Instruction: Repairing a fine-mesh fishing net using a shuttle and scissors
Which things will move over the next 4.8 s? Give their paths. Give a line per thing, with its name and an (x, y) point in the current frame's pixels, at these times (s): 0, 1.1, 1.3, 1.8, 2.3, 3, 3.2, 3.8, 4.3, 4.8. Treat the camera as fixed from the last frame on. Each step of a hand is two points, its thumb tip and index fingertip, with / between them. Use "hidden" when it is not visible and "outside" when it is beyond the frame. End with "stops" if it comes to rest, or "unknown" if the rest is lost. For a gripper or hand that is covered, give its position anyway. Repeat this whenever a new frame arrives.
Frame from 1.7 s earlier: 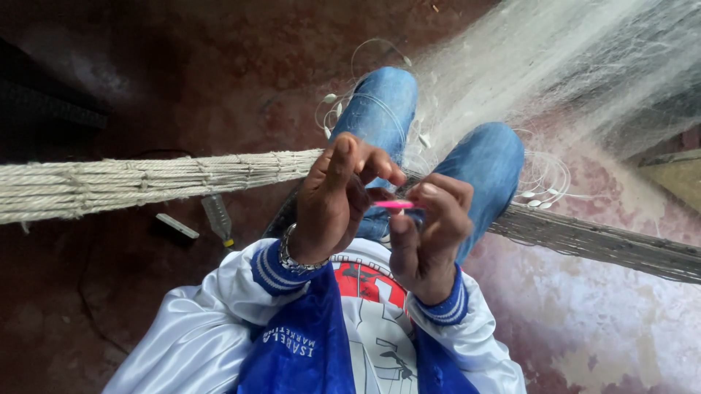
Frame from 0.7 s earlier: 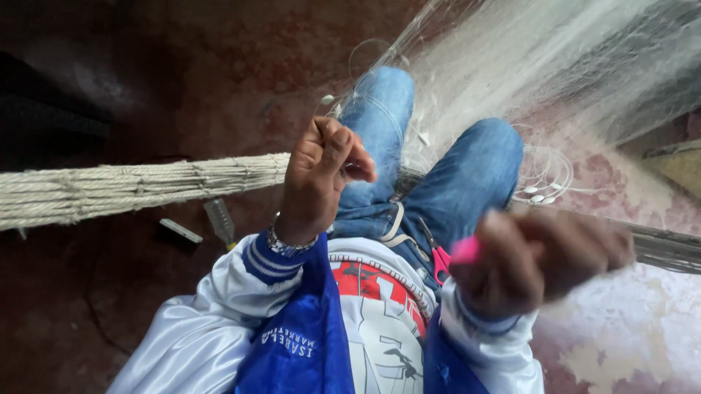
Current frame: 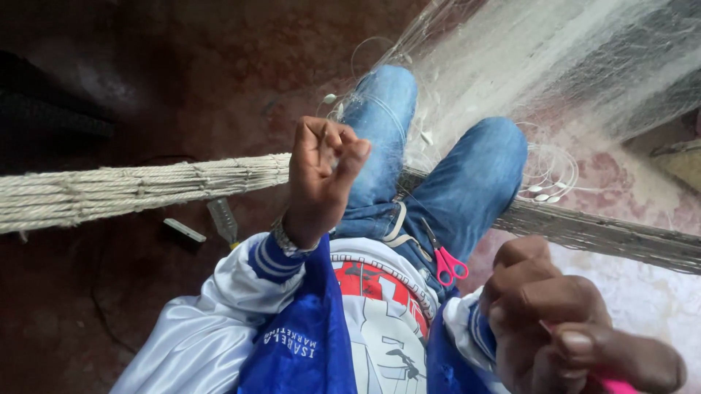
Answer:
pink netting shuttle: (586, 361) (605, 223) (420, 189) (476, 181) (476, 180) (364, 245) (378, 205) (385, 181) (370, 251) (407, 196)
white fine-mesh fishing net: (520, 66) (506, 73) (509, 73) (514, 73) (511, 73) (508, 71) (504, 73) stops
left hand: (362, 144)/(336, 146) (363, 166)/(343, 157) (360, 167)/(340, 157) (376, 180)/(349, 158) (383, 184)/(345, 156) (377, 167)/(341, 153) (355, 151)/(342, 151) (360, 159)/(344, 157) (374, 165)/(355, 159) (361, 162)/(339, 146)
right hand: (571, 368)/(577, 348) (584, 234)/(590, 208) (414, 201)/(414, 187) (450, 185)/(429, 168) (449, 183)/(430, 157) (354, 252)/(339, 214) (384, 219)/(363, 195) (394, 187)/(392, 174) (361, 265)/(349, 251) (392, 211)/(387, 182)

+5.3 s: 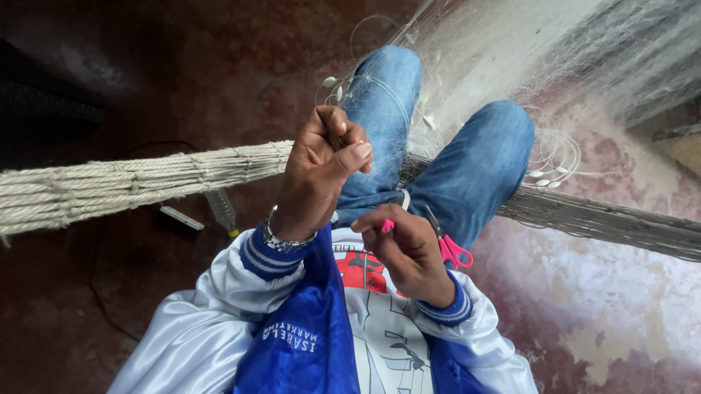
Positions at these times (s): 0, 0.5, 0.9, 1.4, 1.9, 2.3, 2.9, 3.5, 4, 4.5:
pink netting shuttle: (387, 227) (415, 253) (431, 192) (395, 163) (355, 149) (358, 164) (384, 190) (375, 194) (368, 191) (336, 177)
pink-handled scissors: (448, 244) (448, 244) (448, 244) (448, 244) (468, 247) (486, 251) (520, 257) (523, 259) (519, 237) (501, 211)
white fine-mesh fishing net: (521, 55) (538, 49) (576, 22) outside (576, 21) (580, 32) (580, 45) (548, 87) (544, 93) (519, 78)
left hand: (365, 145)/(343, 130) (376, 140)/(383, 146) (349, 110)/(347, 128) (387, 135)/(401, 150) (334, 107)/(350, 128) (339, 121)/(354, 144) (372, 147)/(386, 175) (362, 149)/(378, 175) (353, 146)/(372, 168) (317, 130)/(339, 153)
right hand: (371, 230)/(355, 228) (393, 251)/(378, 256) (436, 203)/(431, 192) (414, 194)/(419, 183) (442, 233)/(446, 227) (445, 240)/(450, 230) (495, 248)/(501, 230) (491, 242)/(486, 229) (480, 222)/(481, 208) (457, 189)/(444, 177)

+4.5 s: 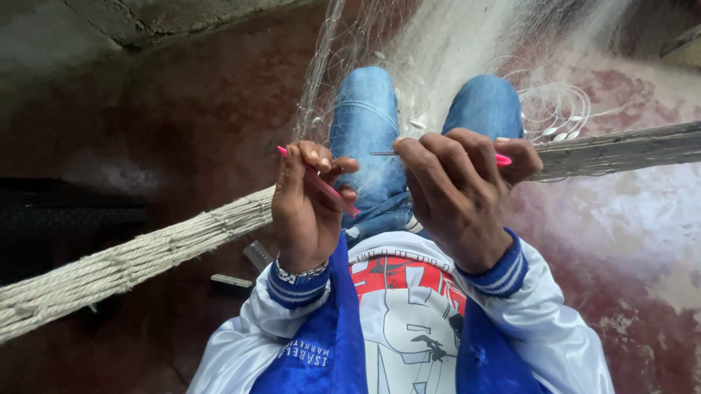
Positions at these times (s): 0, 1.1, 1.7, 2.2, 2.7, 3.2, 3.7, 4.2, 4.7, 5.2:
pink-handled scissors: (444, 156) (445, 150) (444, 153) (435, 151) (440, 152) (452, 139) (440, 138) (436, 127) (434, 124) (441, 134)
right hand: (411, 155)/(399, 149) (412, 148)/(402, 136) (411, 147)/(400, 141) (410, 150)/(386, 138) (418, 152)/(398, 132) (421, 136)/(417, 130) (408, 132)/(405, 126) (410, 121)/(406, 108) (413, 119)/(406, 104) (413, 130)/(408, 122)

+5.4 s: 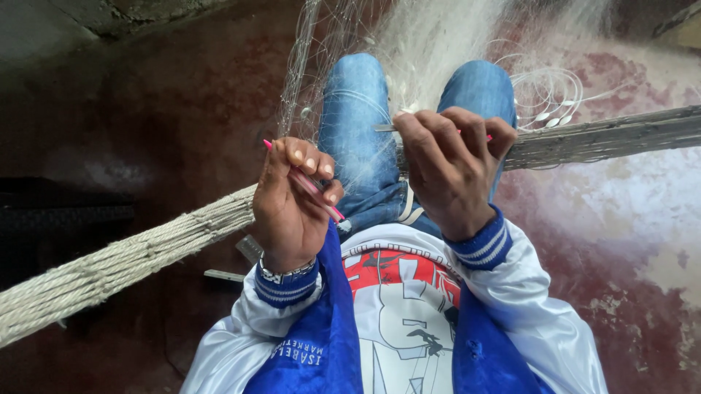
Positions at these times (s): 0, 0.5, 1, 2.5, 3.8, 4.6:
pink netting shuttle: (306, 183) (310, 184) (314, 179) (327, 182) (319, 176) (332, 171)
pink-handled scissors: (434, 132) (431, 153) (426, 160) (409, 148) hidden (475, 177)
white fine-mesh fishing net: (425, 44) (426, 45) (422, 45) (424, 48) (428, 41) (440, 30)
left hand: (273, 145)/(297, 164) (282, 145)/(304, 164) (288, 143)/(313, 160) (308, 137)/(321, 152) (299, 131)/(311, 146) (305, 131)/(325, 151)
right hand: (408, 127)/(397, 120) (398, 146)/(396, 137) (406, 158)/(393, 152) (391, 167)/(379, 151) (458, 174)/(464, 166) (346, 209)/(345, 186)

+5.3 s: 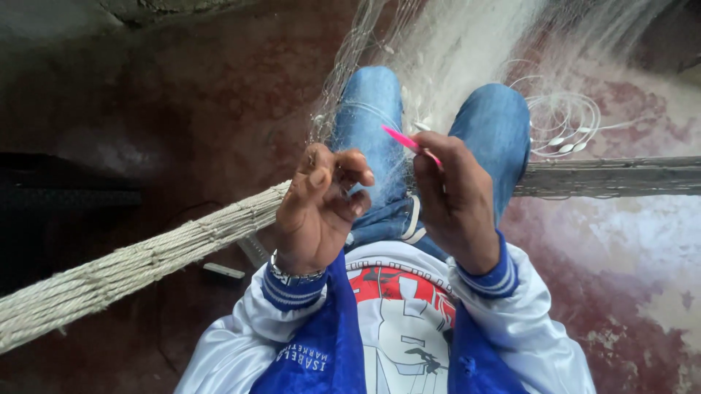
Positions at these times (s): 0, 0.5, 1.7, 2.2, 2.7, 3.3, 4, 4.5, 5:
pink netting shuttle: (422, 152) (418, 149) (385, 287) (410, 206) (532, 268) (465, 255) (444, 299) (419, 228) (410, 196)
white fine-mesh fishing net: (455, 49) (455, 51) (450, 59) (454, 61) (455, 65) (464, 67) (476, 49) stops
left hand: (324, 170)/(325, 178) (329, 178)/(327, 186) (357, 188)/(336, 183) (362, 185)/(347, 182) (362, 181)/(355, 183) (363, 184)/(355, 185) (409, 220)/(365, 227) (372, 187)/(342, 201) (371, 187)/(344, 202)
right hand: (424, 161)/(415, 142) (420, 151)/(409, 145) (393, 280)/(364, 274) (404, 221)/(414, 179) (495, 269)/(497, 263) (431, 255)/(418, 242) (428, 292)/(397, 265) (418, 233)/(410, 203) (409, 204)/(403, 181)

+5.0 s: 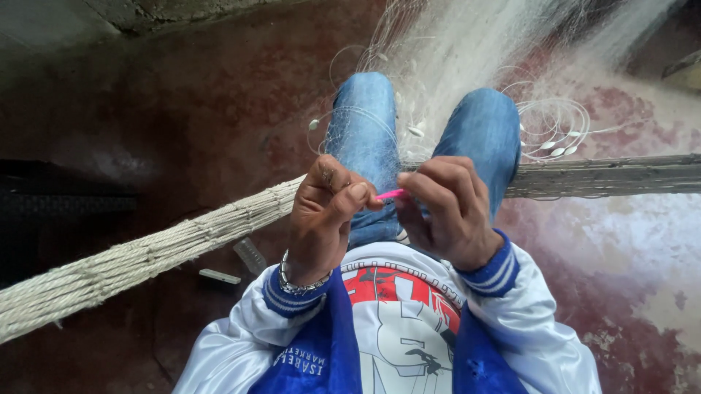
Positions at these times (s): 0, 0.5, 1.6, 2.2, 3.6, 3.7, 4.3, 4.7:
pink netting shuttle: (401, 193) (599, 283) (424, 184) (405, 170) (380, 182) (379, 181) (381, 192) (383, 196)
pink-handled scissors: (469, 218) (469, 218) hidden hidden (467, 207) (487, 202) (437, 196) (429, 201)
white fine-mesh fishing net: (458, 50) (455, 53) (444, 53) (440, 57) (431, 63) (434, 63) (440, 64) (441, 65)
left hand: (363, 186)/(337, 201) (353, 175)/(333, 179) (299, 137)/(300, 146) (300, 135)/(304, 149) (357, 161)/(326, 158) (358, 163)/(328, 159) (369, 180)/(330, 173) (376, 187)/(336, 180)
right hand: (400, 200)/(394, 179) (546, 270)/(554, 262) (409, 180)/(402, 164) (407, 174)/(403, 167) (465, 211)/(468, 203) (478, 205)/(477, 190) (421, 190)/(419, 196) (404, 196)/(400, 188)

